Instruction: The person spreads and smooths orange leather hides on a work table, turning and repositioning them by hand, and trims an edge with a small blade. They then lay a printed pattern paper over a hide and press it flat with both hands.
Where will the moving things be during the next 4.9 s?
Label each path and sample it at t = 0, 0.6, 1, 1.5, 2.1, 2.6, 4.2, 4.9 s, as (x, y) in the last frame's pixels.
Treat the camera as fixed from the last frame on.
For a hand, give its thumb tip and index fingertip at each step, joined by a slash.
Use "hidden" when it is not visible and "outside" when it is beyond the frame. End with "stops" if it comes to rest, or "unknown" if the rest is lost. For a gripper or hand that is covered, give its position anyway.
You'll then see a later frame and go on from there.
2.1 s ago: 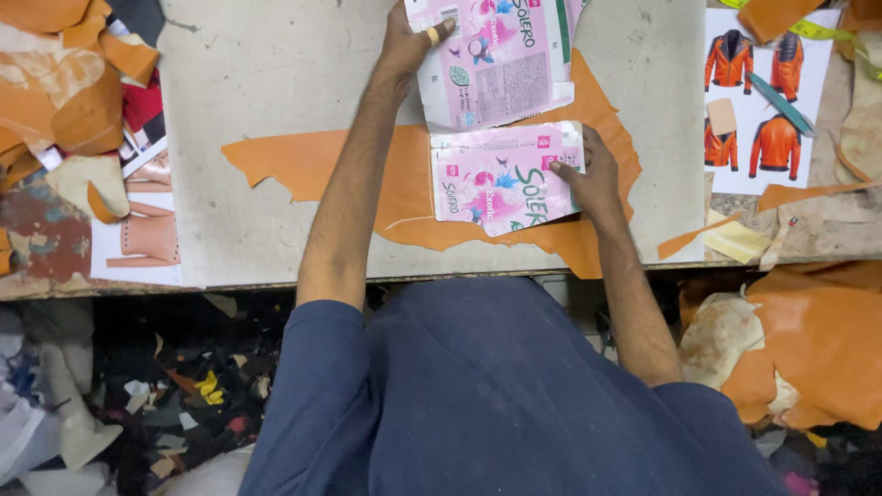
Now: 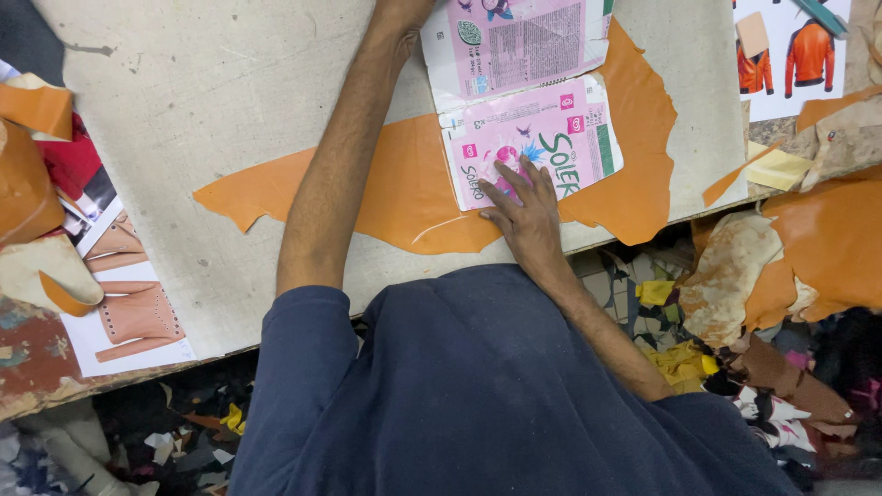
pink printed pattern paper: (521, 69) (527, 81) (523, 72) (517, 72) (512, 71) (511, 62) (506, 49) (510, 35)
right hand: (482, 216)/(481, 185) (482, 218)/(484, 186) (482, 218)/(485, 188) (482, 218)/(484, 191) (484, 212)/(483, 190) (482, 202)/(472, 160) outside outside

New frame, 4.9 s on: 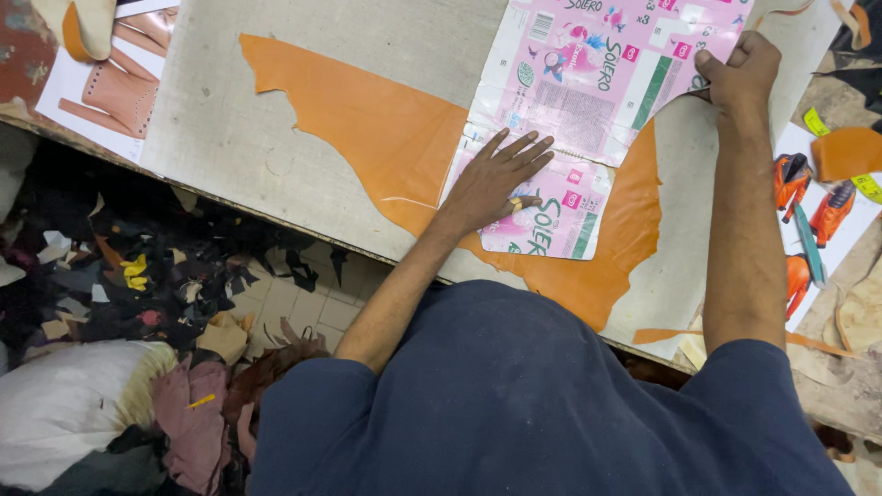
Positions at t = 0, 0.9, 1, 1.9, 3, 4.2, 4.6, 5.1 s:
pink printed pattern paper: (565, 110) (561, 117) (557, 115) (543, 134) (550, 132) stops
small beige chalk square: (745, 239) (745, 239) (745, 239) (635, 237) (457, 218) (447, 221) (435, 219) (478, 245)
left hand: (540, 208)/(552, 151) (538, 227)/(551, 158) (536, 228)/(552, 157) (504, 205)/(548, 170) (464, 176)/(544, 164) (475, 172)/(556, 163) (466, 180)/(548, 165) (480, 166)/(557, 164)
right hand: (696, 48)/(711, 30) (686, 59)/(714, 54) (689, 72)/(734, 55) (643, 248)/(648, 231) (462, 229)/(456, 208) (461, 228)/(454, 206) (448, 222)/(441, 202) (484, 256)/(488, 233)

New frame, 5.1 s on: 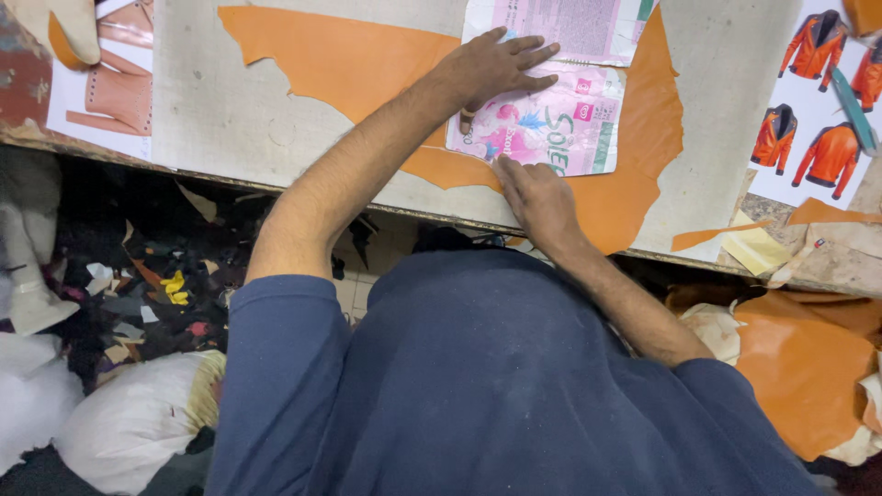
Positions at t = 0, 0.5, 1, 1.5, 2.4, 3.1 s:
pink printed pattern paper: (554, 41) (556, 13) (557, 9) outside (550, 1) (552, 6)
small beige chalk square: (495, 161) (588, 152) (709, 120) stops
left hand: (484, 99)/(564, 77) (459, 129)/(555, 80) (452, 136)/(548, 85) (450, 144)/(541, 70) (450, 143)/(541, 69) (456, 143)/(531, 66)
right hand: (503, 185)/(503, 159) (579, 166)/(581, 149) (615, 100)/(697, 71) (567, 65)/(637, 30) (576, 84)/(650, 72) (593, 103)/(643, 79)

